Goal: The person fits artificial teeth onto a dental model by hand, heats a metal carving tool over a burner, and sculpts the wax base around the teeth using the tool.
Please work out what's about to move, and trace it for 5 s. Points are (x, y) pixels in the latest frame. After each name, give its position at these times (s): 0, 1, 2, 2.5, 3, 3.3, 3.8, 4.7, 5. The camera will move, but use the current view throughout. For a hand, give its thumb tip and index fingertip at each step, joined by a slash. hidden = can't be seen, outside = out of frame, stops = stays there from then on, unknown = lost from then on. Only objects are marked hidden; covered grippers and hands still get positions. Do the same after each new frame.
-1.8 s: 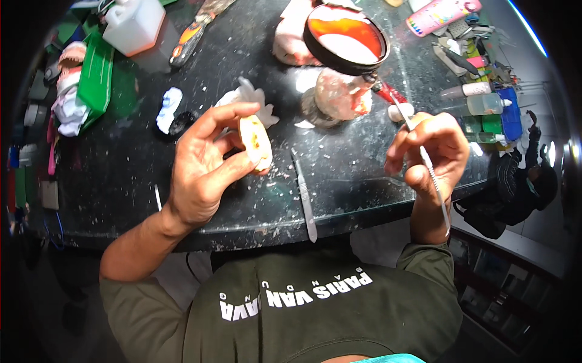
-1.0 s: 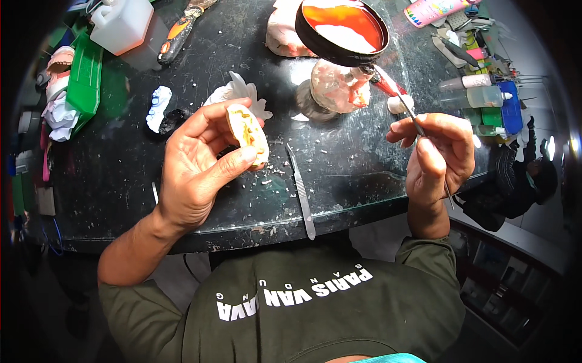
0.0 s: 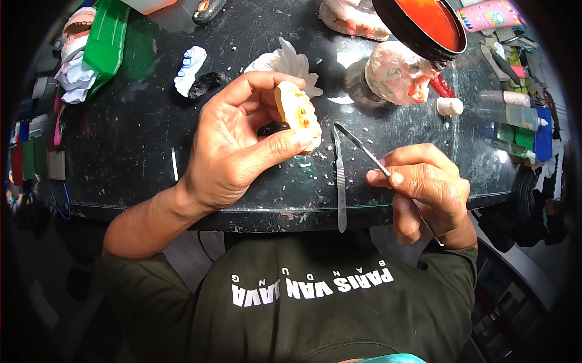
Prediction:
metal wax carving tool: (391, 177) (437, 162) (377, 179) (379, 177) (444, 148) (466, 139) (467, 138) (377, 180) (376, 178)
right hand: (391, 184)/(386, 168) (427, 163)/(437, 152) (374, 178)/(374, 172) (379, 175)/(376, 171) (433, 155)/(449, 143) (464, 143)/(478, 130) (465, 140)/(478, 126) (379, 176)/(377, 178) (367, 183)/(375, 174)

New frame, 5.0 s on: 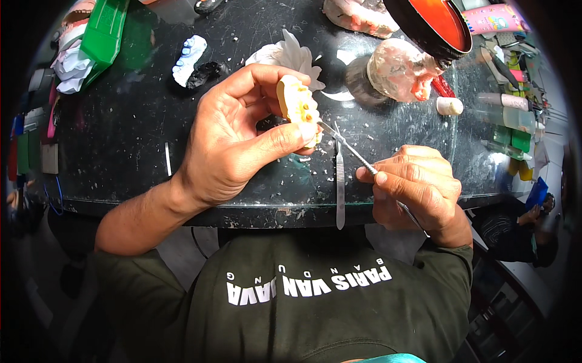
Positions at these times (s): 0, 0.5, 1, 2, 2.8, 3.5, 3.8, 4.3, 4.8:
metal wax carving tool: (376, 174) (382, 172) (396, 161) (376, 176) (374, 176) (373, 178) (372, 176) (373, 178) (386, 176)
right hand: (367, 179)/(377, 171) (372, 177)/(380, 166) (379, 171)/(390, 156) (369, 177)/(375, 171) (367, 175)/(372, 171) (367, 175)/(371, 170) (368, 173)/(370, 170) (372, 175)/(373, 172) (376, 177)/(386, 169)

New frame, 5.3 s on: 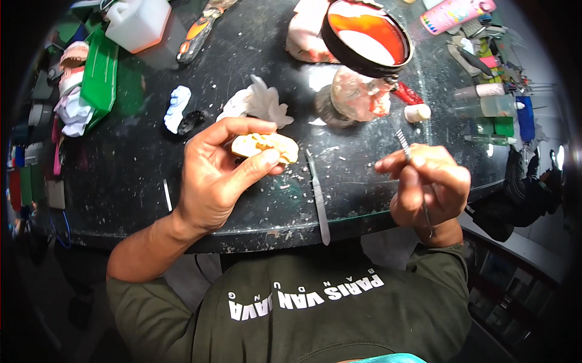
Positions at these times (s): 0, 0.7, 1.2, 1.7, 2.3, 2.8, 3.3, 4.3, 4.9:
yellow dental model: (266, 146) (211, 109) (245, 149) (243, 136) (250, 140) (251, 140) (247, 131) (268, 141) (267, 141)
metal wax carving tool: (413, 167) (369, 175) (311, 159) (309, 155) (391, 172) (428, 151) (438, 144) (437, 142) (435, 140)
left hand: (270, 152)/(273, 124) (216, 112)/(221, 86) (248, 154)/(254, 140) (252, 139)/(255, 125) (256, 147)/(261, 127) (259, 141)/(263, 125) (255, 139)/(255, 117) (257, 134)/(271, 119) (261, 142)/(277, 116)
right hand: (392, 165)/(408, 158) (354, 166)/(357, 158) (301, 172)/(296, 141) (322, 175)/(306, 151) (374, 163)/(395, 163) (412, 151)/(434, 143) (440, 144)/(446, 131) (429, 133)/(441, 120) (430, 136)/(438, 123)

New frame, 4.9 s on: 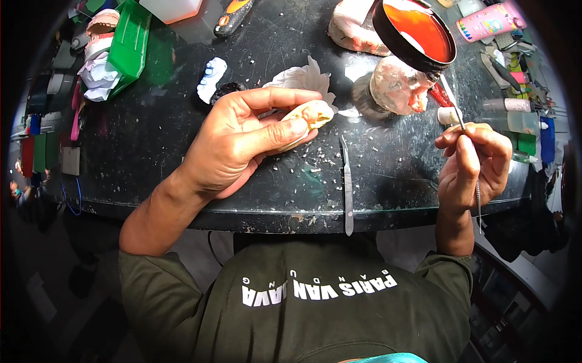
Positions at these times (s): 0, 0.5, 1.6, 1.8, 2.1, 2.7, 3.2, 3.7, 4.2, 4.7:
yellow dental model: (305, 121) (307, 120) (331, 157) (329, 156) (323, 154) (320, 154) (320, 154) (320, 153) (325, 142) (325, 141)
metal wax carving tool: (467, 142) (438, 157) (389, 197) (389, 198) (384, 197) (380, 196) (380, 196) (383, 196) (456, 148) (457, 149)
left hand: (300, 119)/(316, 97) (303, 126)/(312, 94) (336, 186)/(338, 131) (336, 187)/(334, 129) (335, 186)/(324, 124) (336, 186)/(322, 122) unknown
right hand: (463, 138)/(471, 126) (430, 159)/(440, 142) (381, 189)/(393, 190) (380, 188)/(392, 190) (373, 183)/(386, 189) (371, 179)/(384, 188) (371, 182)/(385, 188) (374, 182)/(388, 188) (441, 130)/(457, 136) (441, 131)/(457, 136)

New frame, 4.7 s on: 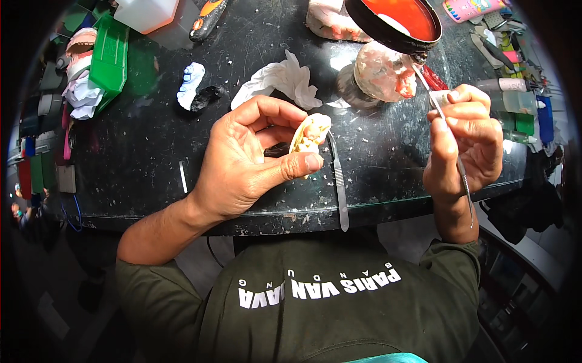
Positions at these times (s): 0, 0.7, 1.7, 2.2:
metal wax carving tool: (452, 135) (388, 185) stops
right hand: (433, 117)/(451, 121) (373, 169)/(390, 175) (370, 167)/(384, 174) (369, 168)/(385, 173)

